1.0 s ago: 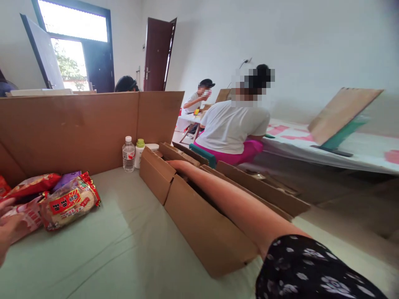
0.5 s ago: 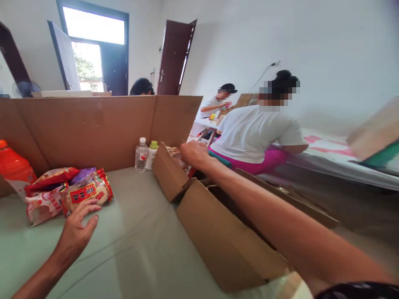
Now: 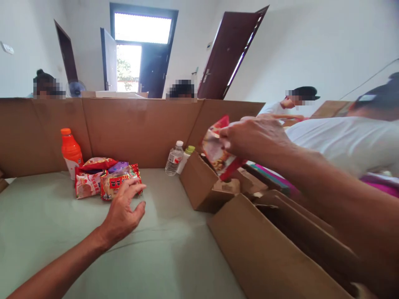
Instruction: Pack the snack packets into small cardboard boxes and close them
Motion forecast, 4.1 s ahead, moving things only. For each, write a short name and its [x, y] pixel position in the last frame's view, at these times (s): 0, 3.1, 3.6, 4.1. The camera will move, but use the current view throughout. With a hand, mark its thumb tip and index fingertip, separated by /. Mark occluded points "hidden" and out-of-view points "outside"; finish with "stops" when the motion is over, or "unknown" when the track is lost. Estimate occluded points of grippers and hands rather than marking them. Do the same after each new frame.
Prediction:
red-edged snack packet: [221, 149] [101, 164] stops
left hand: [142, 201]/[148, 187] [107, 223]/[112, 217] [101, 233]/[110, 228] [94, 248]/[101, 229]

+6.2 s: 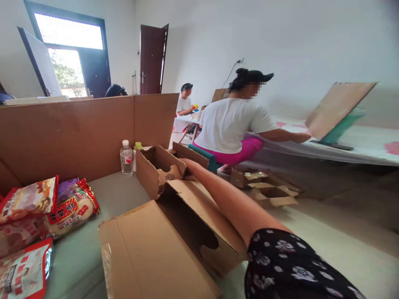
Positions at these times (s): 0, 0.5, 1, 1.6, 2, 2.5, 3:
purple tissue pack: hidden [169, 155] [135, 186] [66, 250] stops
long cardboard box with taped flap: [150, 257] [150, 257] [150, 257] [150, 257] [150, 257] [145, 256] outside
long cardboard box: [209, 220] [209, 220] [209, 220] [209, 220] [209, 220] [213, 227] [222, 228]

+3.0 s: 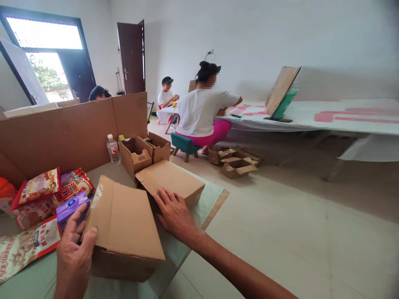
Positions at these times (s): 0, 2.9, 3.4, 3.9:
long cardboard box with taped flap: [123, 228] hidden [158, 188] [158, 188]
long cardboard box: [171, 183] hidden [185, 174] [185, 174]
medium open cardboard box: hidden hidden outside [130, 236]

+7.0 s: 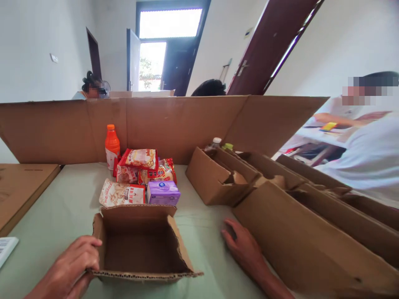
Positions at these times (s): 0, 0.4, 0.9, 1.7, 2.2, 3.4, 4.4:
purple tissue pack: [163, 193] [163, 193] [213, 166] [138, 246] [148, 242] hidden hidden
small cardboard box: [107, 210] [154, 239] [154, 243] [146, 240] [150, 236] [149, 240] [123, 245]
right hand: [223, 228]/[219, 223] [170, 199]/[166, 177] [203, 175]/[193, 164] [150, 261]/[142, 234] [201, 273]/[186, 239] [184, 251]/[170, 236] [153, 231]/[142, 224]

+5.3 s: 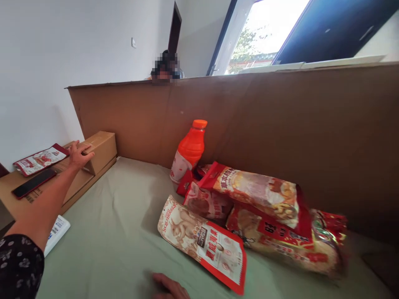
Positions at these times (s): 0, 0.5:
small cardboard box: [97, 151] [118, 148]

